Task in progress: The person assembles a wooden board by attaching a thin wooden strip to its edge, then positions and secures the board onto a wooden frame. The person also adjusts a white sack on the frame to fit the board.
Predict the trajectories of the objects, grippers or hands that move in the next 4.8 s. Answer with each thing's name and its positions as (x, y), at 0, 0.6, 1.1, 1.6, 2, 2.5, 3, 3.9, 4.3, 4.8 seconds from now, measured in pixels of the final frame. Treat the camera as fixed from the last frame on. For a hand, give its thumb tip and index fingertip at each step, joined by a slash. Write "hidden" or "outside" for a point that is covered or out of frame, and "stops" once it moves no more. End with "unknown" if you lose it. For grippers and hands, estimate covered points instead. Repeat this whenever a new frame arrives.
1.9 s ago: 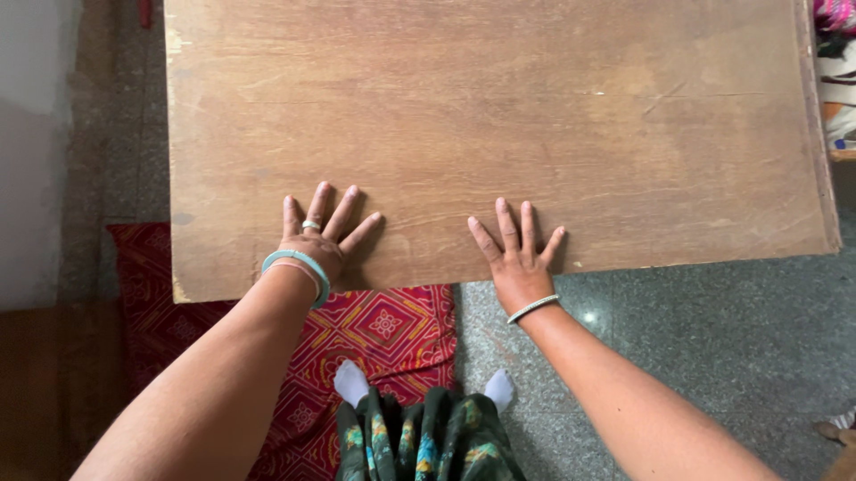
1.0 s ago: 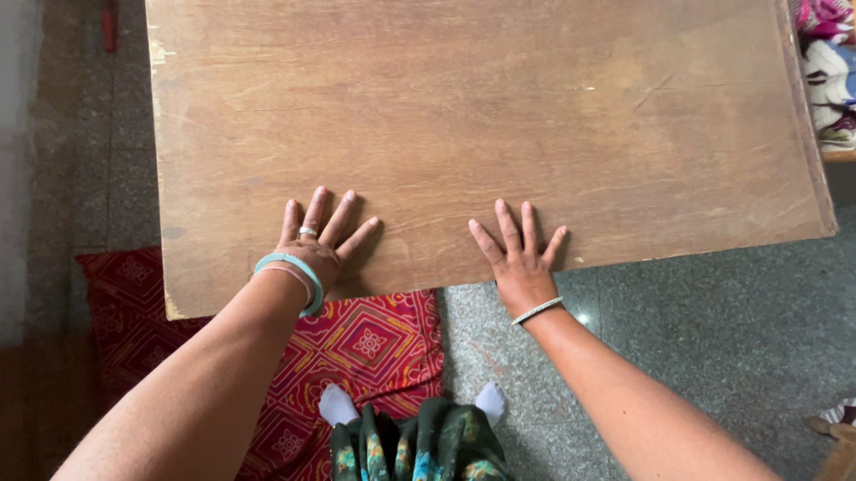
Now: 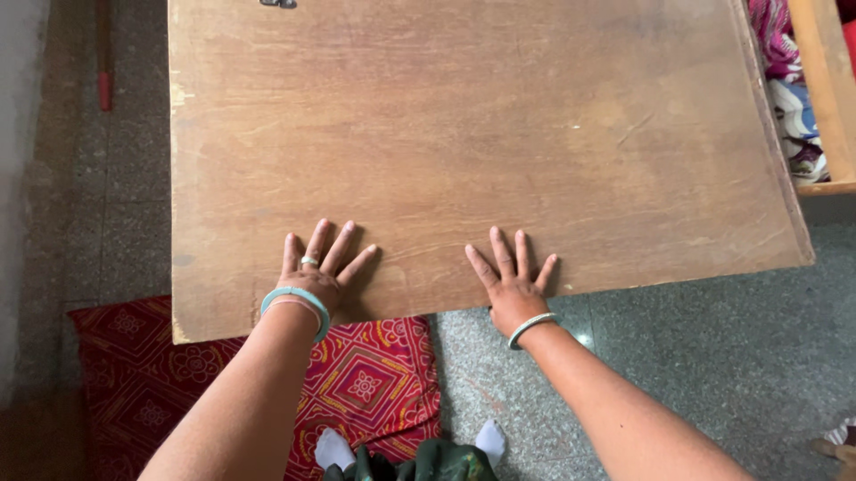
brown wooden board with metal handle: (468, 100) (470, 105) (463, 106) (476, 119) stops
left hand: (310, 306)/(376, 243) (334, 294)/(374, 228) (335, 295)/(374, 229) (364, 345)/(369, 244) (473, 303)/(412, 254) (588, 296)/(541, 251) (587, 265)/(540, 237) (635, 263)/(586, 238) (774, 245)/(733, 202) (826, 237)/(761, 182)
right hand: (500, 297)/(467, 244) (506, 305)/(474, 242) (513, 310)/(475, 245) (523, 297)/(492, 253) (576, 321)/(548, 274) (678, 296)/(647, 252) (714, 271)/(675, 245) (773, 254)/(743, 236) (804, 236)/(775, 224) (825, 213)/(795, 199)

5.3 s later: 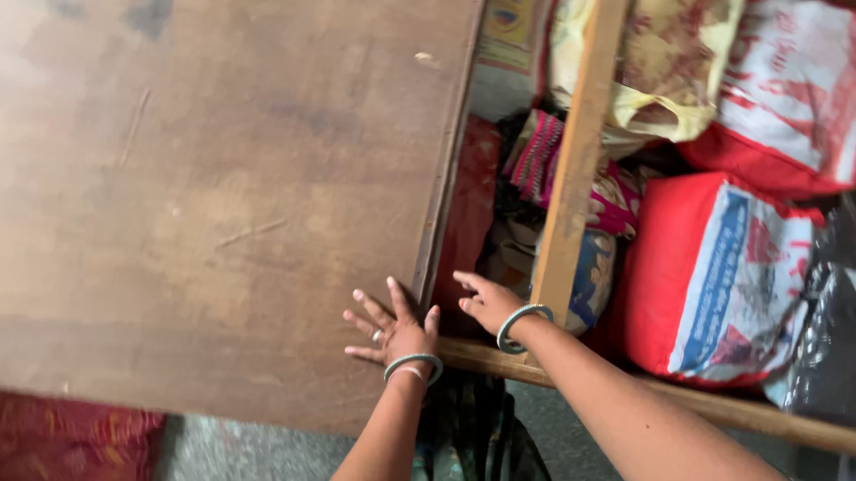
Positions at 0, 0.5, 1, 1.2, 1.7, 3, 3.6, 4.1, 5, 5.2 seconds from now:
brown wooden board with metal handle: (147, 134) (147, 134) (147, 174) (164, 163) (150, 158) (153, 147) (157, 103) (149, 106) stops
left hand: (443, 307)/(394, 275) (449, 309)/(410, 272) (444, 304)/(419, 266) (441, 306)/(425, 267) (463, 307)/(431, 258) (463, 288)/(444, 239) (469, 305)/(440, 239) (424, 306)/(397, 252) (362, 433)/(357, 329) outside/(427, 435)
right hand: (468, 299)/(463, 270) (458, 241)/(468, 224) (438, 211)/(447, 212) (438, 211)/(459, 200) (435, 199)/(453, 190) (443, 192)/(458, 188) (448, 198)/(465, 187) (444, 243)/(447, 223) (534, 327)/(512, 278) (588, 399)/(567, 346)

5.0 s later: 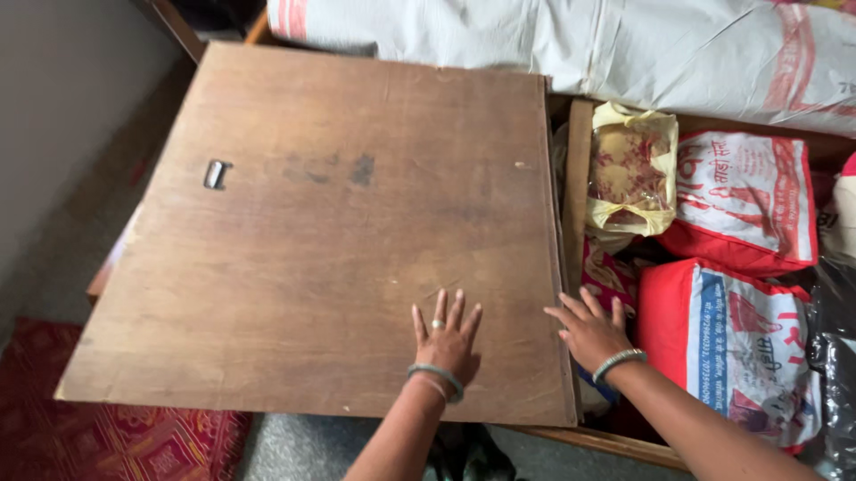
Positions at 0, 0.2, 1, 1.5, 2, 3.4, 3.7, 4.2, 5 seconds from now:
left hand: (476, 359)/(477, 305) (507, 399)/(513, 332) outside/(341, 452) outside outside outside (16, 151)/(39, 106) (97, 89)/(127, 52) (187, 32)/(208, 12)
right hand: (562, 332)/(549, 307) (593, 360)/(578, 328) (547, 439)/(517, 384) outside/(209, 470) (95, 423)/(71, 376) outside (67, 165)/(72, 128) (130, 88)/(139, 54) (202, 46)/(216, 24)

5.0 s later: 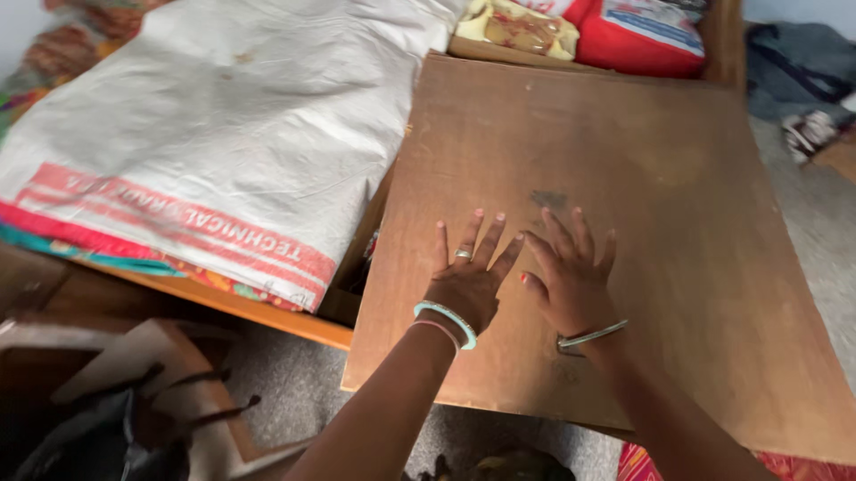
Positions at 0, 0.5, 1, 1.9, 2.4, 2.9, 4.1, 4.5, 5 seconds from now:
brown wooden board with metal handle: (586, 220) (586, 220) (586, 220) (586, 220) (586, 220) (586, 220) (631, 180) (642, 184) (627, 185)
left hand: (495, 297)/(520, 236) (485, 240)/(514, 200) (466, 218)/(502, 193) (417, 227)/(455, 224) (410, 246)/(451, 250) (403, 260)/(437, 276) (420, 269)/(444, 300) (422, 268)/(441, 301) (401, 255)/(411, 274)
right hand: (526, 279)/(529, 235) (499, 249)/(522, 200) (473, 237)/(512, 201) (417, 252)/(463, 242) (416, 271)/(459, 270) (411, 288)/(444, 289) (437, 331)/(453, 360) (435, 340)/(443, 360) (415, 337)/(421, 358)

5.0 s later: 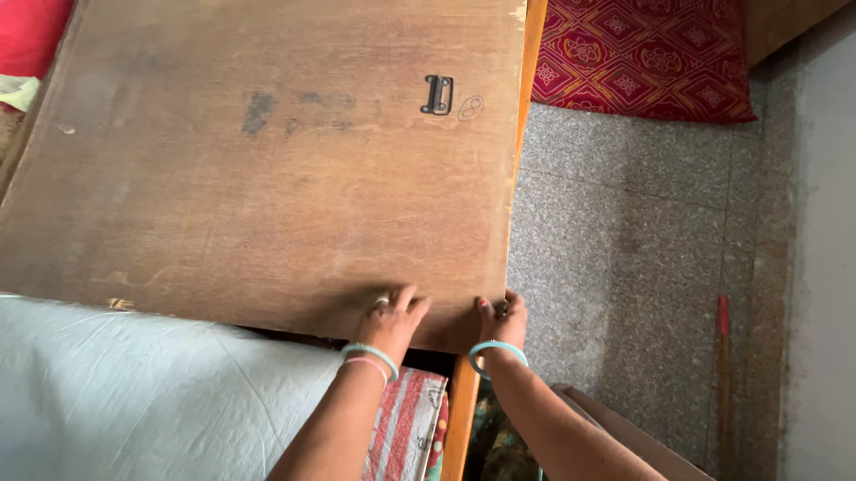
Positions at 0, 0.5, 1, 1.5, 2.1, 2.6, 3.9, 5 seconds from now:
brown wooden board with metal handle: (278, 100) (263, 117) (260, 148) (243, 168) (202, 183) (252, 118) stops
large white sack with red print: (160, 401) (159, 405) (156, 424) (139, 434) (124, 422) (105, 449) outside outside
left hand: (397, 323)/(419, 308) (423, 380)/(415, 379) (417, 412)/(397, 435) (400, 424)/(383, 437) (367, 443)/(356, 445) (388, 437)/(373, 441) (441, 250)/(418, 178) (387, 6)/outside
right hand: (482, 300)/(502, 291) (486, 300)/(500, 292) (488, 326)/(496, 318) (458, 343)/(485, 339) (410, 341)/(447, 352) (341, 370)/(360, 323) (443, 235)/(434, 178) (385, 3)/outside

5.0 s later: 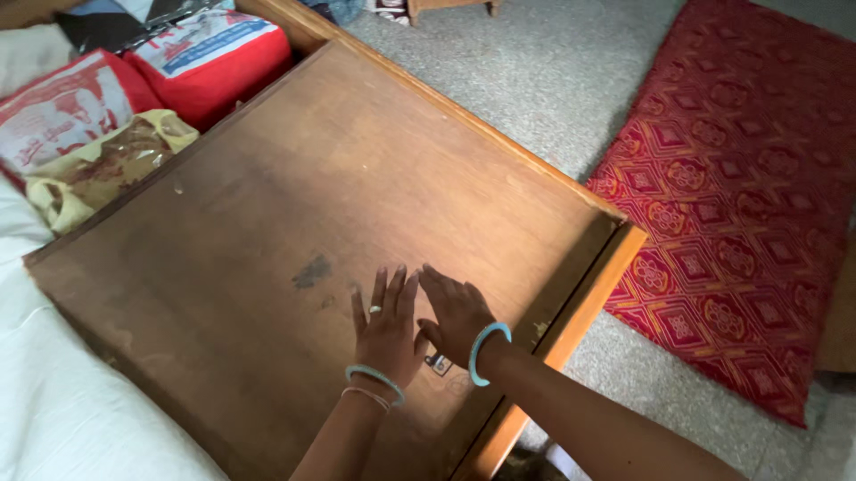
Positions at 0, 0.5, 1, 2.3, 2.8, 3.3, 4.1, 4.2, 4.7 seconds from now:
left hand: (424, 329)/(411, 273) (425, 254)/(416, 198) (467, 164)/(444, 104) (481, 30)/outside (436, 18)/outside (398, 5)/outside outside outside outside
right hand: (423, 326)/(425, 271) (432, 253)/(427, 199) (468, 159)/(453, 104) (482, 20)/outside (441, 5)/outside outside outside outside outside

